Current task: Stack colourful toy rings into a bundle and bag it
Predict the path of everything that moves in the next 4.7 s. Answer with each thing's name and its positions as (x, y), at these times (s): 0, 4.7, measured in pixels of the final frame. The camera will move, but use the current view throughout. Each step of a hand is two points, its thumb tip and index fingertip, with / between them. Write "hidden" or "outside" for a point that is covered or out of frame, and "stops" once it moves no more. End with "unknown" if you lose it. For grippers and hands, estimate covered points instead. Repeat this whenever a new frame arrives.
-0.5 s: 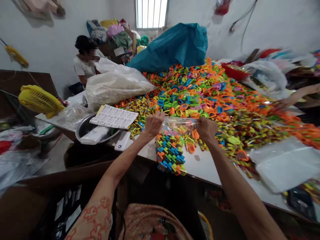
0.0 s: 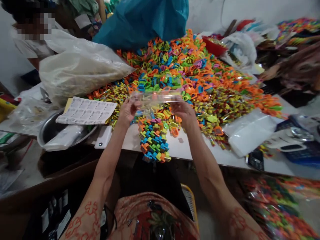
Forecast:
bundle of colourful toy rings: (154, 140) (154, 178)
clear plastic bag: (158, 102) (154, 166)
left hand: (136, 97)/(133, 99) (147, 156)/(144, 159)
right hand: (174, 99)/(179, 99) (171, 173)/(172, 181)

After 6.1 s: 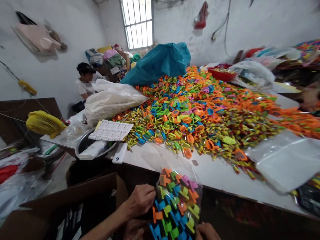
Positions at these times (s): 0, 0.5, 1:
bundle of colourful toy rings: (175, 207) (173, 202) outside
clear plastic bag: (176, 197) (173, 200) outside
left hand: (153, 195)/(153, 201) (144, 234)/(155, 236) (287, 231)/(273, 232)

